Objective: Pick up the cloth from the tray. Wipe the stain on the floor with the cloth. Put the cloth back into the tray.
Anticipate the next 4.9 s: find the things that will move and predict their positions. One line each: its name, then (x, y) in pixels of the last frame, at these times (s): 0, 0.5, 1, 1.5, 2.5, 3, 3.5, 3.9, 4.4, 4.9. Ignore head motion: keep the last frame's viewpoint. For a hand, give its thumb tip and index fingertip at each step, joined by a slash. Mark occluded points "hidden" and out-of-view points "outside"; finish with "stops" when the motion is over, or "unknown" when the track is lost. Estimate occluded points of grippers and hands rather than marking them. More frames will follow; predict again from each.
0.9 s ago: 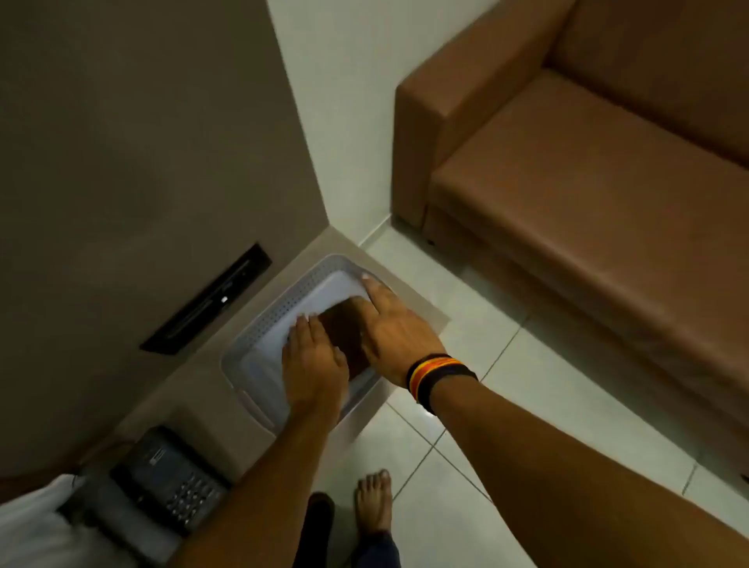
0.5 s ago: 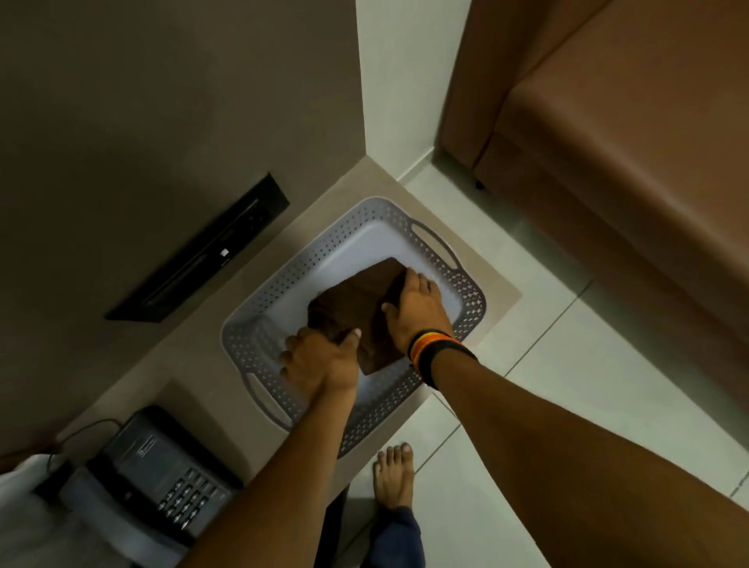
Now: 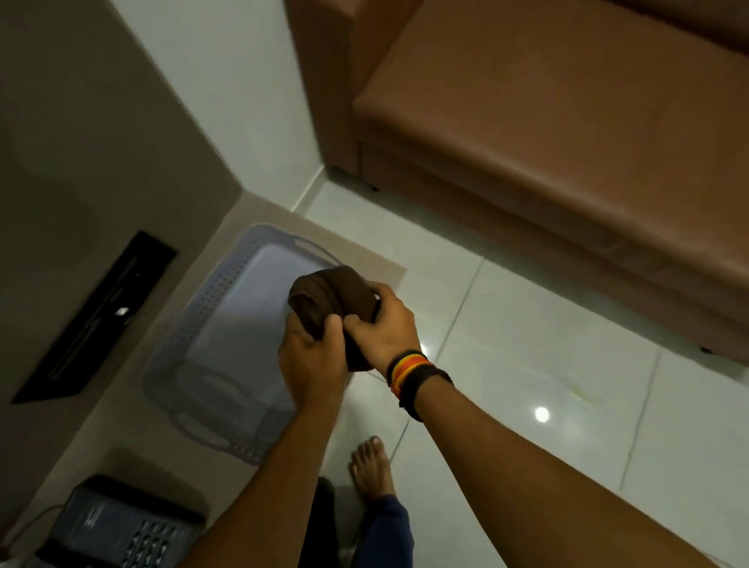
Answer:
dark brown folded cloth: (335, 309) (621, 507) (579, 451) (536, 420) (562, 376) (532, 370) (541, 370) (557, 406) (506, 408) (506, 395)
left hand: (330, 318)/(319, 315) (612, 504)/(593, 491) (535, 443)/(511, 401) (500, 425)/(494, 355) (498, 423)/(490, 353) (493, 418)/(494, 351) (483, 413)/(476, 345) (480, 412)/(474, 344) (499, 410)/(482, 377) (489, 392)/(495, 390)
right hand: (350, 319)/(361, 287) (643, 525)/(645, 484) (585, 465)/(610, 460) (520, 399)/(540, 387) (553, 355)/(572, 346) (518, 352)/(533, 337) (532, 349)/(550, 339) (544, 387)/(558, 375) (509, 427)/(534, 416) (511, 403)/(511, 399)

